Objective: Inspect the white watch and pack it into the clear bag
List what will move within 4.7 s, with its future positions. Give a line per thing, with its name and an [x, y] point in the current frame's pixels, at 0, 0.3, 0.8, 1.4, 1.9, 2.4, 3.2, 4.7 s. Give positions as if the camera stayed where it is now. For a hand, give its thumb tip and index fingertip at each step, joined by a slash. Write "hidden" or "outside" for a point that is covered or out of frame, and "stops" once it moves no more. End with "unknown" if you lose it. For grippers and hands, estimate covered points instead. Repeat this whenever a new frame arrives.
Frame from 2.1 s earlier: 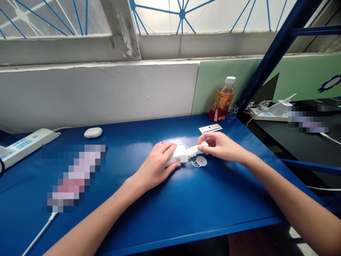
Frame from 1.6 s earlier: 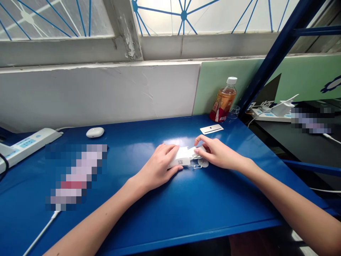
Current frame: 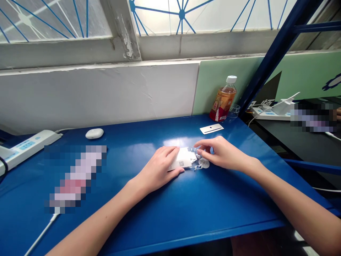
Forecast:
right hand: [199, 152]/[193, 151] [199, 154]/[190, 150] [194, 154]/[187, 147] [199, 152]/[190, 148] [193, 168]/[189, 164] [191, 170]/[185, 161] [196, 160]/[191, 156] [195, 161]/[188, 156]

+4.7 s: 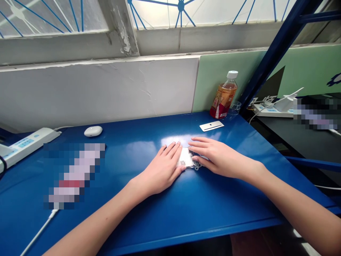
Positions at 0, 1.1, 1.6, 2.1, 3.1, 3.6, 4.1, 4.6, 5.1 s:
white wristwatch: hidden hidden hidden [195, 148] [186, 157] stops
clear plastic bag with white insert: [185, 158] [182, 159] [184, 158] [192, 151] [187, 163] [187, 163] [187, 163] stops
left hand: [186, 167]/[184, 148] [187, 170]/[181, 147] [186, 166]/[185, 148] [171, 150]/[173, 134] [187, 179]/[185, 146] [188, 178]/[185, 147] [188, 178]/[185, 148] [188, 178]/[185, 148] [185, 180]/[178, 144]
right hand: [194, 158]/[187, 154] [189, 167]/[181, 149] [199, 149]/[188, 148] [202, 139]/[199, 140] [192, 167]/[183, 148] [192, 176]/[184, 148] [191, 176]/[183, 148] [191, 176]/[182, 147] [196, 177]/[189, 142]

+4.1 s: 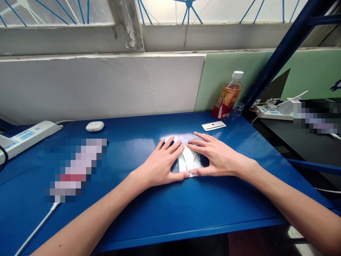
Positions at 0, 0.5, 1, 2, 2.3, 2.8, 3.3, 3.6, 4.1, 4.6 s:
clear plastic bag with white insert: [189, 161] [189, 160] [188, 158] [188, 158] [188, 158] [189, 162] [185, 154] stops
left hand: [189, 176]/[187, 146] [190, 176]/[187, 146] [187, 178]/[180, 142] unknown
right hand: [193, 174]/[185, 146] [193, 175]/[184, 145] [198, 176]/[191, 140] [201, 179]/[191, 139] [201, 177]/[190, 141] [202, 165]/[201, 154] [196, 164]/[190, 145] [202, 165]/[194, 143] stops

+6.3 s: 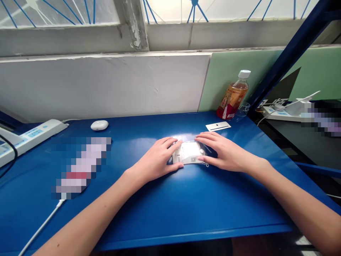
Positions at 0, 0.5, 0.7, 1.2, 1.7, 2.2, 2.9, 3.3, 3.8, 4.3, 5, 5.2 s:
white wristwatch: hidden hidden hidden hidden hidden hidden hidden hidden [199, 145] [204, 148] [212, 143] [221, 129]
clear plastic bag with white insert: [190, 153] [189, 153] [188, 153] [188, 153] [189, 154] [190, 154] [187, 154] [186, 151] [183, 148] [185, 150] [186, 150] [185, 147]
left hand: [182, 166]/[183, 144] [183, 169]/[179, 142] [183, 168]/[179, 142] [185, 165]/[185, 143] [188, 163]/[186, 146] [188, 164]/[188, 146] [179, 162]/[183, 142] [184, 159]/[183, 145] [181, 156]/[182, 141] [183, 158]/[184, 144] [184, 156]/[184, 146] [183, 155]/[184, 143]
right hand: [200, 159]/[194, 141] [200, 166]/[195, 140] [200, 166]/[196, 139] [197, 157]/[191, 145] [201, 153]/[191, 145] [204, 152]/[191, 146] [201, 153]/[196, 152] [197, 156]/[193, 149] [205, 148]/[202, 147] [203, 156]/[197, 143] [208, 152]/[205, 145] [217, 132]/[214, 131]

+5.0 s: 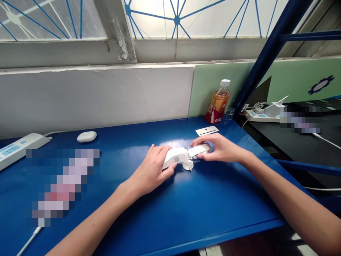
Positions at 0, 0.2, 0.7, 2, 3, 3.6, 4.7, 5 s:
white wristwatch: [201, 149] [209, 135] [213, 126] [175, 134] [180, 141] [180, 140] [185, 136] [182, 138]
clear plastic bag with white insert: [177, 157] [176, 155] [177, 159] [165, 162] stops
left hand: [175, 164]/[176, 153] [174, 163]/[174, 150] [174, 168]/[173, 150] [186, 157]/[200, 172] [185, 163]/[199, 174] [185, 162]/[200, 172] [190, 165]/[203, 176] [188, 161]/[201, 173]
right hand: [198, 158]/[195, 151] [204, 138]/[203, 137] [210, 122]/[209, 126] [174, 125]/[160, 125] [181, 134]/[161, 143] [181, 131]/[165, 136] [183, 130]/[166, 135] [181, 132]/[163, 136]

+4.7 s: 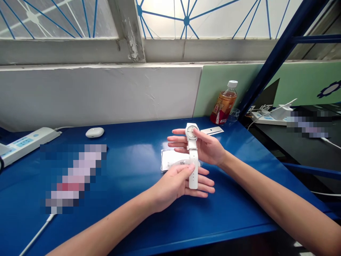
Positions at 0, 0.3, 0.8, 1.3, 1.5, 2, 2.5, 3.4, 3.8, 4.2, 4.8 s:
white wristwatch: [192, 134] [189, 136] [188, 137] [189, 133] [190, 131] [193, 132] [195, 131] [191, 138] [194, 134] [200, 125] [191, 141]
left hand: [196, 162]/[209, 174] [194, 159]/[206, 171] [190, 158]/[201, 168] [190, 155]/[201, 165] [195, 156]/[201, 162] [198, 158]/[207, 170] [198, 158]/[205, 166] [202, 169]/[209, 170] [190, 158]/[204, 160] [182, 150]/[194, 145] [203, 165]/[201, 160]
right hand: [190, 128]/[173, 132] [188, 130]/[171, 133] [192, 127]/[171, 136] [194, 130]/[173, 130] [193, 126]/[176, 129] [188, 140]/[175, 133] [187, 136]/[177, 129] [185, 143]/[173, 135] [198, 125]/[178, 127] [204, 116]/[201, 118] [185, 139]/[176, 136]

